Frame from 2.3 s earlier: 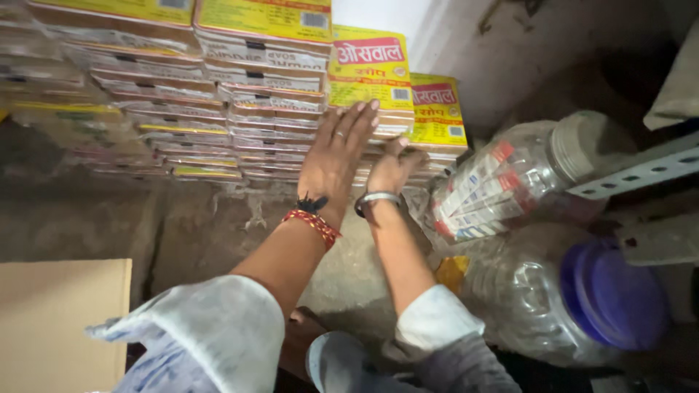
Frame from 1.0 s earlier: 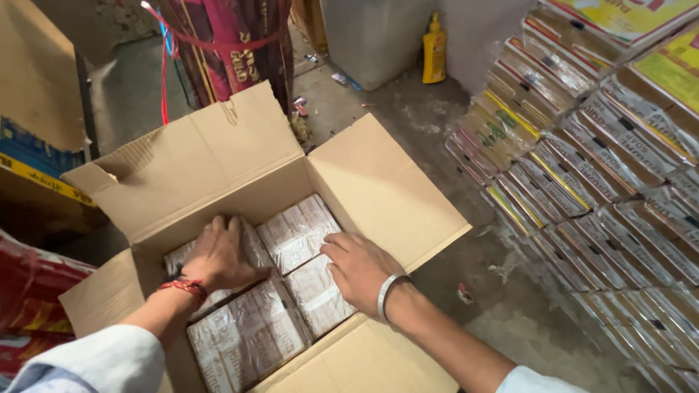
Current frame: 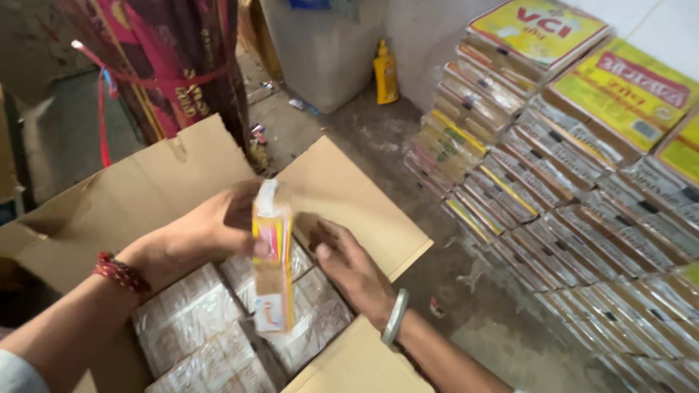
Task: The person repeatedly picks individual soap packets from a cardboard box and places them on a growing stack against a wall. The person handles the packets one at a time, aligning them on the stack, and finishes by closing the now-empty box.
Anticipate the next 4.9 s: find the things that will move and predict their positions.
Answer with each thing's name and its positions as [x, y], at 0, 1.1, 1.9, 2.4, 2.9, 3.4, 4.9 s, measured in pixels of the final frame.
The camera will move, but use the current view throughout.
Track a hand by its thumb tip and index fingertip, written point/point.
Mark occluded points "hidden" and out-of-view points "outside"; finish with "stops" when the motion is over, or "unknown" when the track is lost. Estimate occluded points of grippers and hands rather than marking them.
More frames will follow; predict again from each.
yellow Oswal soap packet: [273, 260] outside outside outside outside outside hidden
left hand: [265, 251]/[292, 202] [638, 315]/[641, 309] outside outside [634, 365]/[692, 327] [662, 388]/outside [296, 299]/[277, 263]
right hand: [319, 247]/[317, 221] outside outside outside outside outside [311, 292]/[293, 269]

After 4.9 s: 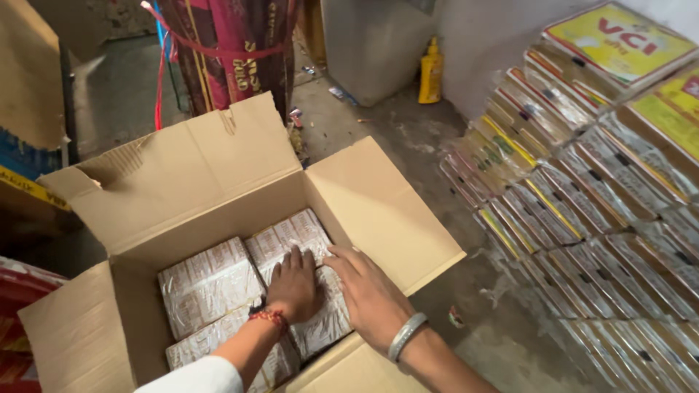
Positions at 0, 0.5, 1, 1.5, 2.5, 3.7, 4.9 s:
yellow Oswal soap packet: [287, 240] [292, 244] [289, 247] [292, 244] [321, 216] outside outside
left hand: [317, 288]/[303, 250] [292, 275]/[273, 234] [307, 254]/[271, 217] [318, 240]/[280, 218] [345, 202]/[319, 196] outside outside
right hand: [343, 285]/[328, 259] [344, 281]/[328, 255] [340, 275]/[324, 254] [346, 275]/[328, 246] [300, 323]/[362, 224] outside outside

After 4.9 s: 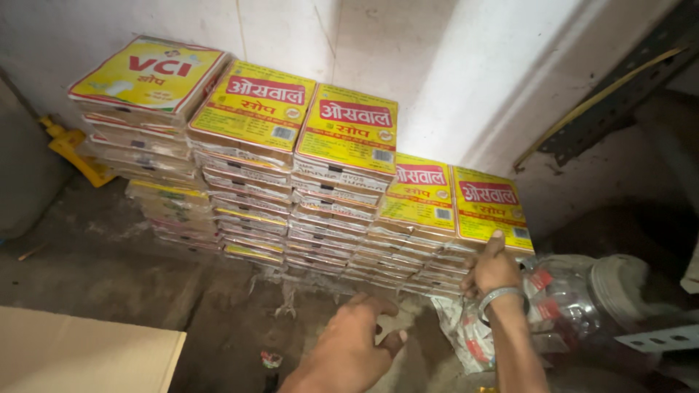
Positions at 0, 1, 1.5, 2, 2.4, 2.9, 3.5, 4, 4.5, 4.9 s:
yellow Oswal soap packet: outside outside outside outside outside [156, 372] [440, 244] [428, 210] [428, 185] [429, 186]
left hand: [402, 338]/[393, 312] outside outside outside outside [99, 351]/[129, 326] [407, 285]/[387, 248] [432, 294]/[384, 225] [455, 283]/[386, 219] [443, 277]/[384, 221]
right hand: [500, 232]/[468, 267] outside outside outside outside [229, 356]/[231, 321] [465, 270]/[463, 251] [423, 265]/[459, 228] [425, 230]/[455, 200] [424, 230]/[472, 199]

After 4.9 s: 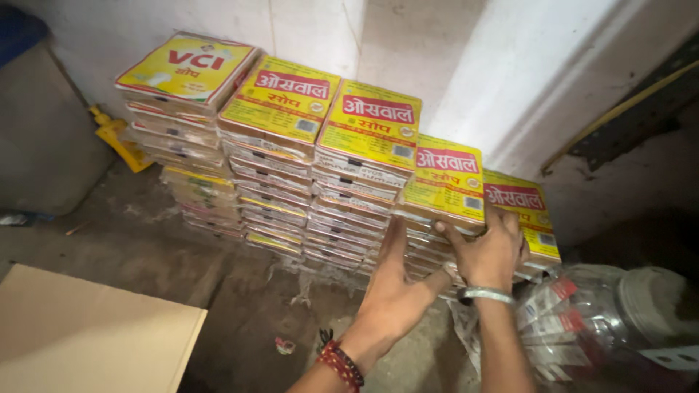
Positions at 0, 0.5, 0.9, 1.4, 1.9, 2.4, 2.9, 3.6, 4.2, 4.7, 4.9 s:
left hand: [449, 272]/[395, 216] [261, 307]/[250, 269] outside outside outside outside outside outside outside outside outside
right hand: [436, 227]/[486, 199] [227, 286]/[222, 276] outside outside outside outside outside outside outside outside outside

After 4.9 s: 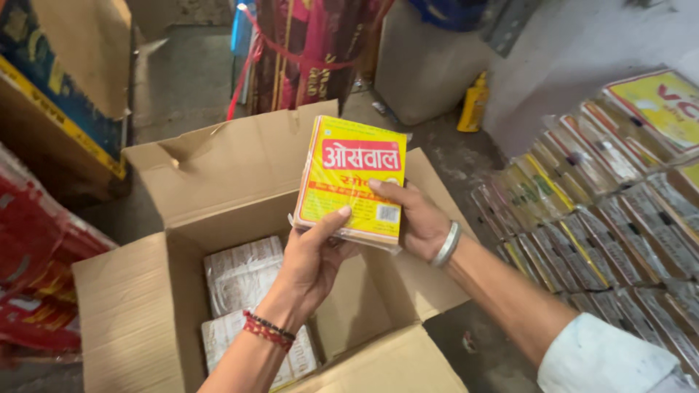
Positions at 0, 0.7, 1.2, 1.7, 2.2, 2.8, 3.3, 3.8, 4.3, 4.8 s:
yellow Oswal soap packet: [353, 182] [691, 343] outside outside outside outside outside outside hidden hidden
left hand: [343, 213]/[343, 189] outside/[623, 253] outside outside outside outside outside [456, 252]/[458, 213] [301, 301]/[276, 273] [292, 366]/[274, 298]
right hand: [373, 182]/[355, 174] outside outside outside outside outside outside [536, 273]/[526, 257] [348, 270]/[341, 253] [325, 267]/[319, 245]

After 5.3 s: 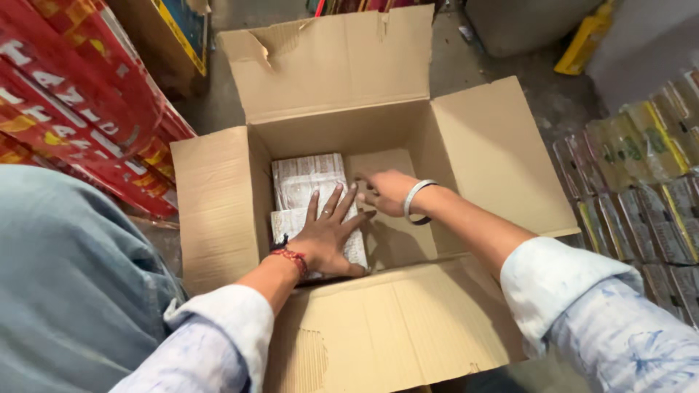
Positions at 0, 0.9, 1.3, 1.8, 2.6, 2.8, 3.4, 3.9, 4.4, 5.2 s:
yellow Oswal soap packet: [319, 240] [349, 155] [377, 170] [390, 154] [397, 156] [396, 157] [392, 178] [387, 183] [459, 147] outside
yellow Oswal soap packet: hidden [332, 247] [332, 247] [327, 237] [320, 203] [321, 180] [326, 186] [328, 176] [347, 160] hidden
left hand: [361, 279]/[370, 212] [367, 171]/[295, 114] [331, 174]/[341, 181] [341, 278]/[356, 207] [331, 180]/[329, 164] [303, 159]/[310, 169] [352, 234]/[304, 170] [334, 170]/[335, 161] [444, 112]/[453, 121] outside
right hand: [356, 196]/[355, 173] [398, 133]/[377, 143] [396, 153]/[383, 156] [407, 134]/[388, 140] [418, 138]/[394, 142] [418, 138]/[394, 143] [407, 155]/[386, 162] [402, 158]/[383, 165] [490, 135]/[491, 108] outside

